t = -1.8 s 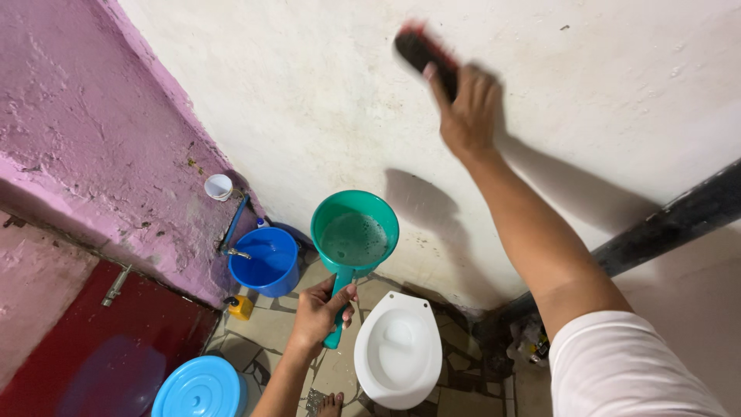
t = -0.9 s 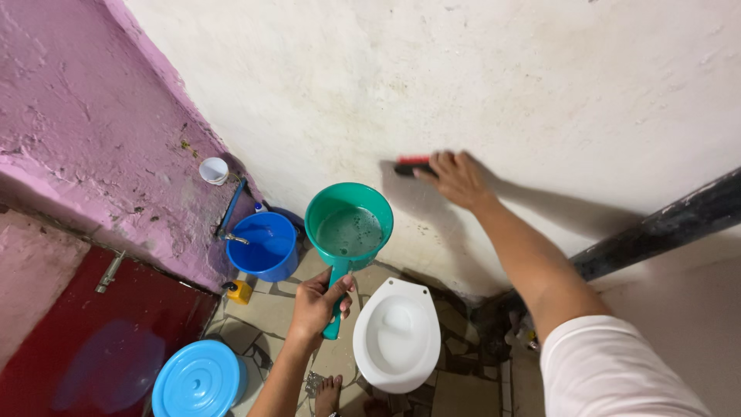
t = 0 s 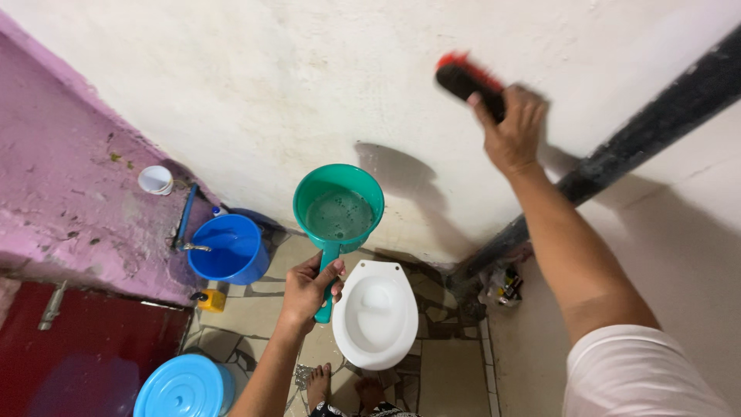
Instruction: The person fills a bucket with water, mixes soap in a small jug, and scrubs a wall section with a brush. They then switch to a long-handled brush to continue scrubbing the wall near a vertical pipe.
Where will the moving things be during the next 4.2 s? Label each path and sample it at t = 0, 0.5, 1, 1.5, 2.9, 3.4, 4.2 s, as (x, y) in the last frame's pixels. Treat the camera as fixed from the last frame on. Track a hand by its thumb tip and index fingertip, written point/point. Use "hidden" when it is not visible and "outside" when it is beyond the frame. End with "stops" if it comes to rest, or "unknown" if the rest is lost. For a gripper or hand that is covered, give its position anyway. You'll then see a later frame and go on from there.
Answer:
green plastic water dipper: (337, 213) (370, 203) (362, 201) (367, 201) (368, 204) (368, 205) (379, 225)
black scrub brush with red bristles: (474, 86) (530, 21) (529, 80) (575, 90) (495, 52) (528, 10) (396, 218)
left hand: (341, 261)/(343, 271) (367, 251)/(370, 257) (361, 250)/(363, 259) (365, 249)/(366, 259) (367, 252)/(369, 262) (366, 255)/(368, 263) (385, 265)/(383, 271)
right hand: (493, 112)/(471, 101) (517, 54)/(525, 33) (492, 109)/(528, 89) (530, 111)/(576, 99) (502, 82)/(492, 67) (523, 56)/(518, 39) (405, 224)/(383, 208)

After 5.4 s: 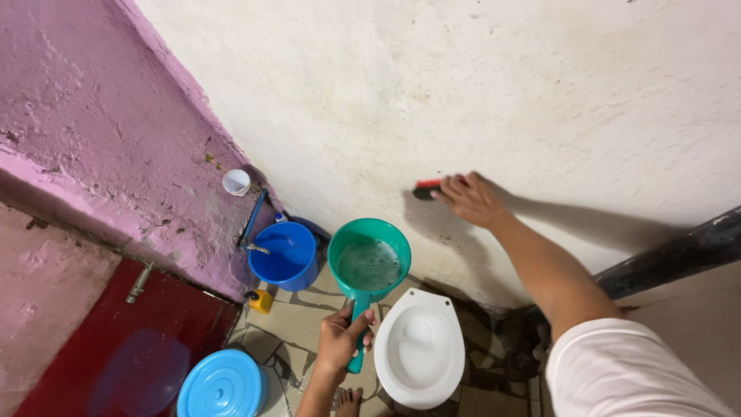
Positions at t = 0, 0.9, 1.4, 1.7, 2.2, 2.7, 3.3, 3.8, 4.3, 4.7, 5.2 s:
green plastic water dipper: (368, 265) (398, 246) (450, 235) (463, 239) (473, 238) (452, 260) (429, 266) (429, 262) (430, 272) (427, 285) (427, 297)
black scrub brush with red bristles: (435, 189) (544, 130) outside (588, 97) (685, 118) (713, 168) (551, 253) (519, 230) (500, 233) (549, 220) (433, 291)
left hand: (372, 310)/(373, 322) (397, 292)/(397, 302) (440, 285)/(437, 297) (455, 286)/(451, 297) (465, 287)/(462, 298) (439, 306)/(437, 317) (414, 306)/(416, 308) (420, 294)/(421, 298) (422, 297)/(420, 303) (419, 310)/(418, 315) (422, 321)/(422, 322)
right hand: (452, 197)/(433, 189) (568, 154)/(547, 138) outside (615, 108)/(595, 87) (632, 146)/(692, 131) (639, 173)/(715, 183) (524, 247)/(560, 263) (513, 239)/(522, 233) (507, 249)/(499, 235) (538, 229)/(550, 232) (448, 301)/(430, 292)

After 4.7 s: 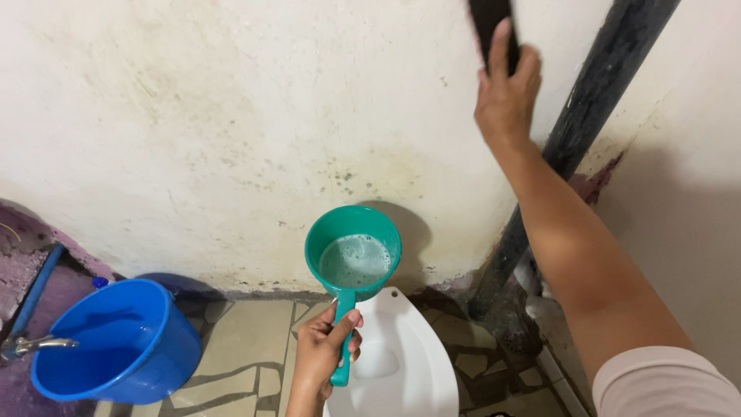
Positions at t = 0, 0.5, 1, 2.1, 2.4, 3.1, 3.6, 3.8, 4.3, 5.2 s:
green plastic water dipper: (352, 257) (367, 285) (362, 276) (299, 285) (307, 282) (327, 281) (334, 281) (333, 282) (333, 281) (311, 297)
black scrub brush with red bristles: (494, 25) (377, 276) (405, 104) (386, 167) (442, 91) (508, 148) (494, 186) (487, 187) (445, 216) (469, 94)
left hand: (357, 311)/(360, 324) (377, 333)/(378, 336) (373, 329)/(376, 334) (320, 329)/(327, 327) (327, 326)/(333, 325) (343, 327)/(349, 328) (348, 326)/(354, 327) (347, 328)/(352, 326) (350, 327)/(355, 326) (326, 340)/(322, 341)
right hand: (484, 72)/(508, 33) (408, 281)/(373, 280) (423, 134)/(418, 101) (402, 182)/(386, 167) (452, 123)/(444, 100) (483, 170)/(512, 152) (470, 203)/(507, 186) (465, 202)/(496, 179) (472, 225)/(434, 213) (446, 96)/(441, 76)

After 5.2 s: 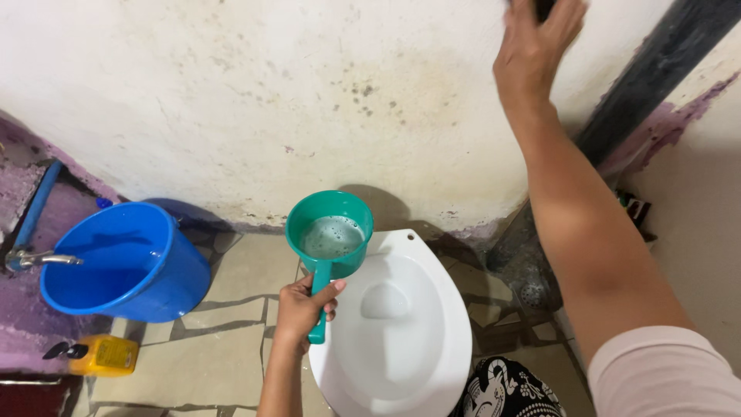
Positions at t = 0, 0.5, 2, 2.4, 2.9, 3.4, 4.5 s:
green plastic water dipper: (329, 237) (332, 257) stops
black scrub brush with red bristles: (540, 7) (401, 132) (351, 242) (327, 103) (342, 169) (368, 204) (450, 210)
left hand: (342, 283)/(338, 284) (330, 301)/(327, 306) (328, 290)/(315, 291) (325, 292)/(311, 290) (329, 300)/(320, 303) stops
right hand: (509, 10)/outside (432, 143)/(397, 139) (368, 239)/(344, 240) (357, 121)/(335, 101) (361, 169)/(340, 167) (373, 195)/(365, 197) (467, 204)/(441, 204)

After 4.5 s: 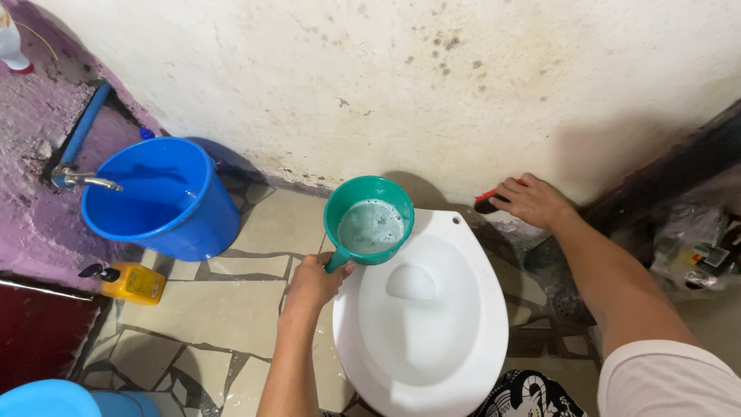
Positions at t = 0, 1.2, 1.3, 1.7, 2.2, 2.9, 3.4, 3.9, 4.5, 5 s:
black scrub brush with red bristles: (493, 200) (497, 183) (496, 155) (491, 167) (464, 175) (421, 192) (408, 187) (409, 190) (430, 173) (468, 175)
left hand: (352, 268)/(339, 266) (348, 263)/(336, 259) (347, 263)/(335, 255) (348, 261)/(337, 254) (352, 263)/(340, 255) (341, 272)/(327, 259) stops
right hand: (514, 197)/(485, 192) (528, 183)/(500, 179) (536, 164)/(500, 160) (522, 171)/(488, 168) (488, 179)/(463, 173) (432, 193)/(433, 190) (410, 194)/(402, 186) (424, 198)/(421, 190) (455, 182)/(435, 174) (497, 186)/(473, 181)

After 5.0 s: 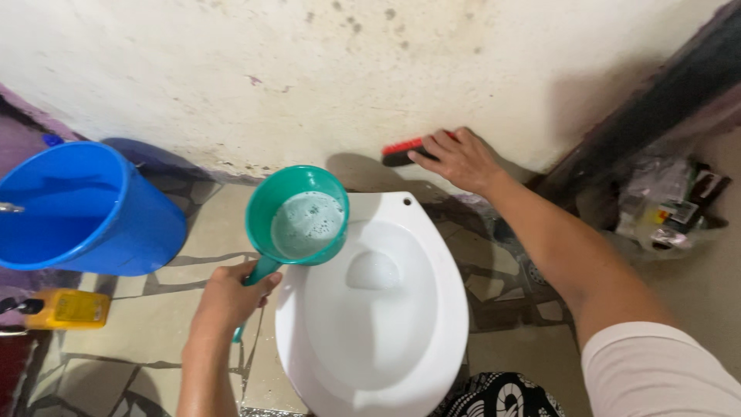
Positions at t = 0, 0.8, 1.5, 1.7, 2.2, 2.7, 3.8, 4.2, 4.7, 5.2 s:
green plastic water dipper: (295, 221) (293, 221) (302, 213) (328, 207) (366, 198) (359, 188) (354, 196) (356, 198) (348, 200) (345, 210)
black scrub brush with red bristles: (413, 152) (453, 185) (467, 176) (426, 160) (394, 185) (509, 165) (454, 150) (425, 124) (380, 148) (320, 179)
left hand: (278, 277)/(268, 273) (277, 275)/(267, 283) (291, 263)/(278, 270) (320, 258)/(308, 268) (356, 245)/(337, 256) (350, 231)/(333, 240) (335, 239)/(317, 230) (333, 240)/(312, 228) (335, 238)/(318, 229) (361, 246)/(319, 205)
right hand: (445, 160)/(419, 157) (468, 189)/(449, 185) (494, 185)/(463, 171) (445, 181)/(432, 148) (404, 182)/(392, 167) (489, 175)/(525, 145) (483, 151)/(440, 142) (458, 146)/(413, 125) (370, 203)/(368, 195) (330, 202)/(329, 171)

